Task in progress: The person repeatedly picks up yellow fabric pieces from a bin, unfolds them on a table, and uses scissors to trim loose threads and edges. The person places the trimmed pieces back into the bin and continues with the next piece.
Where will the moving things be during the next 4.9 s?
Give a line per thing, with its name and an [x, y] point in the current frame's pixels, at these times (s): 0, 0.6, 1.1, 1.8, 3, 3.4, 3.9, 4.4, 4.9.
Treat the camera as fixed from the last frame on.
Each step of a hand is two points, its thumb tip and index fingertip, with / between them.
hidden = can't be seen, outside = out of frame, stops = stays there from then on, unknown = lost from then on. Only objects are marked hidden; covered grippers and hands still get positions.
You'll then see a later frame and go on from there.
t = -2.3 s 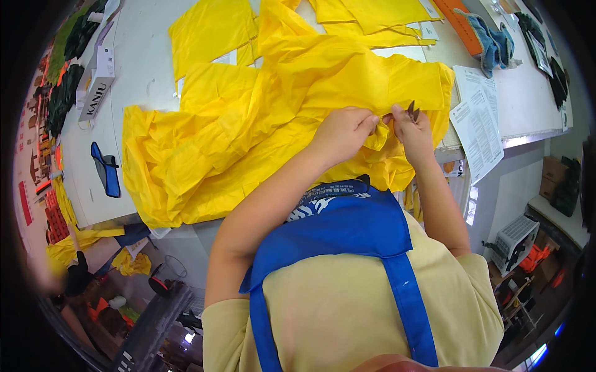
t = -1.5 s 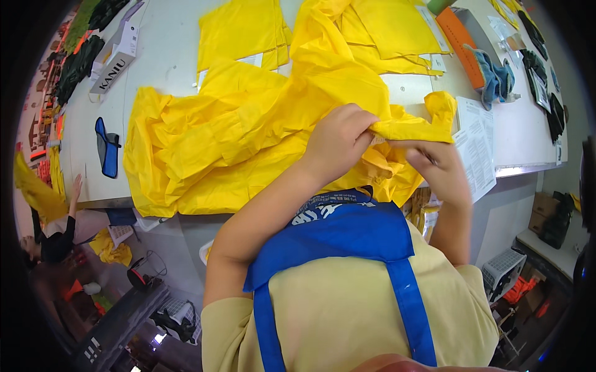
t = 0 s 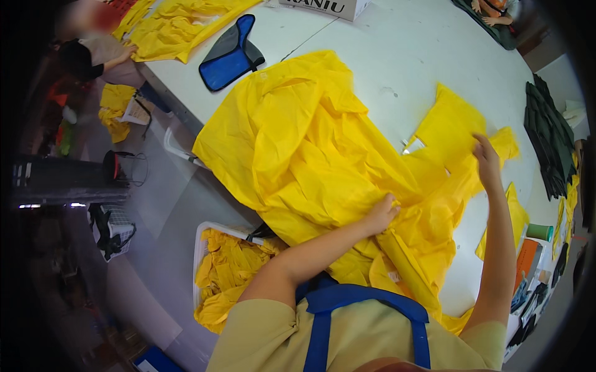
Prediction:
yellow rain jacket: [331, 177] [315, 150] [320, 153] [320, 155] [387, 214] [407, 247] [425, 250] [426, 245] [430, 250]
white KANIU cardboard box: [317, 7] [319, 3] [343, 23] [353, 31] stops
small yellow fabric strip: hidden hidden hidden [344, 8] [439, 265] [448, 272] [468, 276] [465, 272] [468, 281]
left hand: [398, 207]/[394, 200] [401, 222]/[399, 228] [403, 223]/[404, 229] [402, 222]/[402, 227] [432, 266]/[437, 254] [452, 284]/[453, 274] [454, 285]/[466, 277] [457, 279]/[469, 264] [459, 281]/[471, 275]
right hand: [477, 146]/[474, 136] [353, 4]/outside [403, 36]/[402, 36] [344, 5]/[347, 6] [462, 287]/[453, 281] [451, 294]/[447, 297] [461, 284]/[471, 260] [471, 299]/[468, 304] [461, 288]/[470, 279]

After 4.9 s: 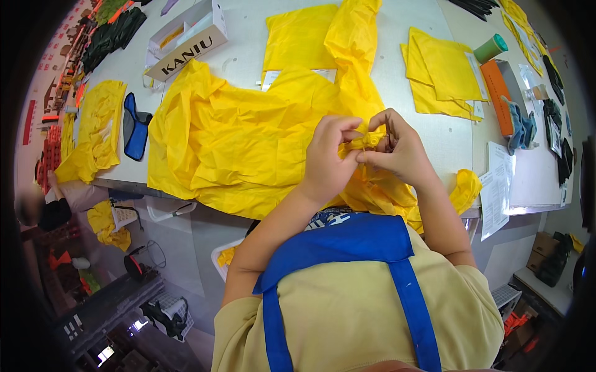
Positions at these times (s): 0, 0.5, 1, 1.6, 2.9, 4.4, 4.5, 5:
yellow rain jacket: [270, 144] [273, 145] [272, 145] [278, 146] [207, 276] [246, 181] stops
small thread snips: [390, 133] [419, 131] [438, 128] hidden outside [285, 142] [275, 143] [267, 143]
left hand: [358, 147]/[359, 132] [365, 150]/[361, 144] [357, 145]/[347, 135] [328, 208]/[323, 165] unknown
right hand: [361, 152]/[369, 137] [411, 144]/[390, 122] [401, 138]/[402, 122] [407, 178]/[414, 160] [279, 12]/[273, 16] [285, 149]/[287, 148] [277, 152]/[279, 150] [269, 145]/[269, 146]

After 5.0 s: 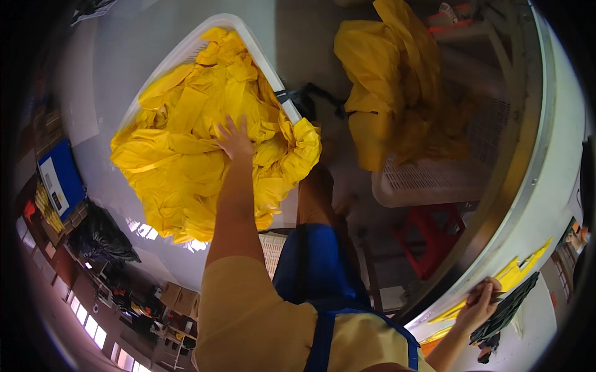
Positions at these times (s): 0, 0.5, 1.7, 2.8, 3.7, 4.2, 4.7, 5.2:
yellow rain jacket: [214, 149] [212, 160] hidden [498, 274] [510, 322] [488, 286] [497, 303] [474, 291]
small thread snips: [494, 298] [494, 297] hidden hidden [500, 362] [422, 349] [418, 343] [414, 336]
flat yellow pouch with white label: [494, 284] [494, 284] [494, 284] [494, 284] [509, 262] [540, 255] stops
left hand: [245, 143]/[238, 121] [200, 210]/[195, 203] outside/[412, 355] [500, 285]/[499, 262] [464, 286]/[468, 289] [479, 290]/[473, 280] [437, 302]/[442, 290] [428, 341]/[425, 329]

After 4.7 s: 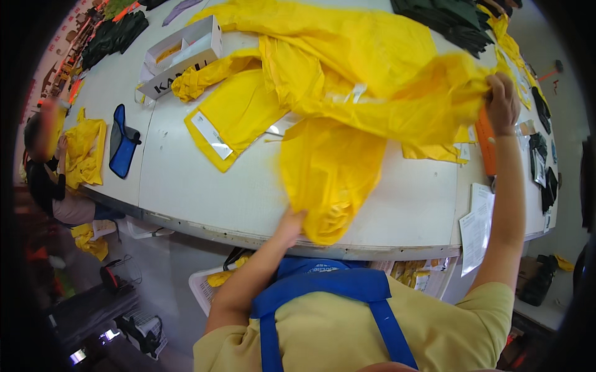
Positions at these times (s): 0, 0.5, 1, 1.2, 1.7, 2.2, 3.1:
yellow rain jacket: [354, 84] [370, 114] [365, 122] [363, 124] [365, 133] [364, 131] [363, 148]
small thread snips: [387, 205] [384, 207] [409, 218] [397, 234] hidden hidden hidden
left hand: [307, 209]/[308, 198] [331, 222]/[339, 215] [287, 215]/[308, 201] [323, 205]/[337, 194] [343, 216]/[347, 193] [321, 219]/[321, 198] [316, 194]/[310, 188]
right hand: [492, 86]/[488, 75] [373, 205]/[383, 198] [396, 215]/[394, 209] [384, 234]/[388, 227] [351, 226]/[349, 206] [395, 231]/[397, 218] [373, 212]/[376, 201]

